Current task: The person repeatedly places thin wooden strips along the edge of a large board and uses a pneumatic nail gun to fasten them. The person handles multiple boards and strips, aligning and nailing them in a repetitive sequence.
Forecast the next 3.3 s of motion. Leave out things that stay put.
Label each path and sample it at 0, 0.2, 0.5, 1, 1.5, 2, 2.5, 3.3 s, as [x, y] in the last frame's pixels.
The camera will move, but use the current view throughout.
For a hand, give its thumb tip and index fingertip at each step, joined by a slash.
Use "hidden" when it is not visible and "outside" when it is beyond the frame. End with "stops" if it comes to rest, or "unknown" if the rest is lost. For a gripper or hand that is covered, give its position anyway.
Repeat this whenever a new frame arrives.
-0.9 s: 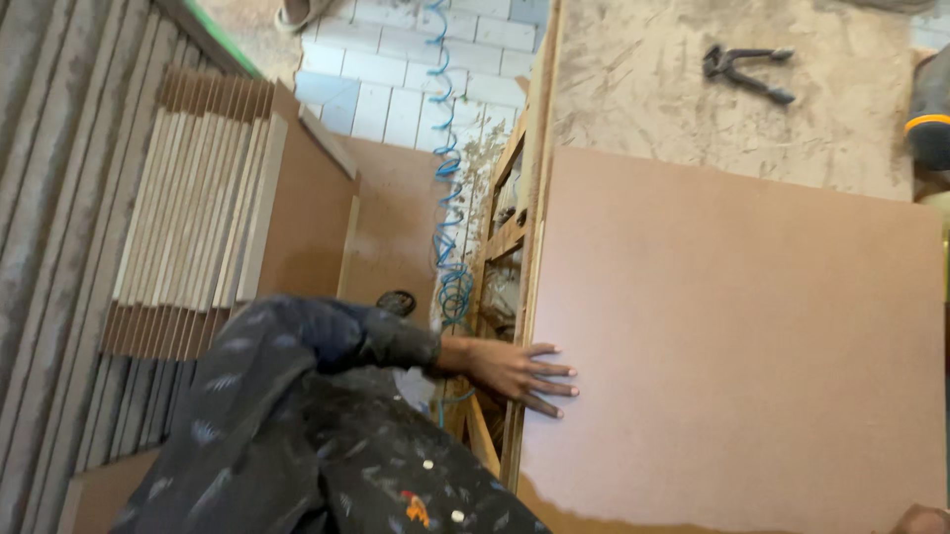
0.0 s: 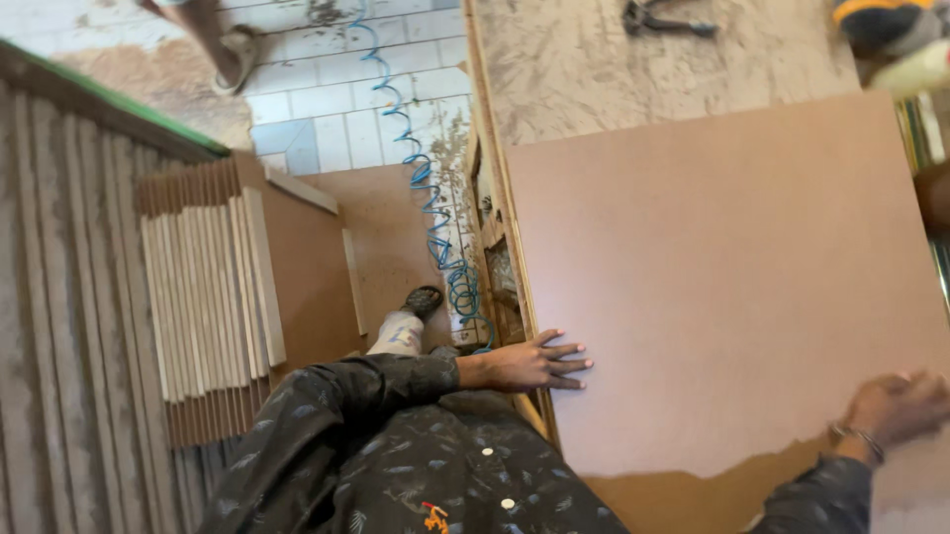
large brown board: [727, 304] [706, 317] [707, 342] [701, 350] [675, 366] [679, 357] [662, 353] [673, 334]
left hand: [550, 383]/[584, 385] [554, 385]/[589, 396] [549, 386]/[575, 400] [544, 398]/[578, 408] [547, 262]/[565, 260] [525, 155]/[546, 156] [510, 152]/[542, 155] [494, 174]/[497, 139]
right hand: [902, 376]/[910, 369] [852, 434]/[866, 426] outside outside [772, 533]/outside outside outside outside

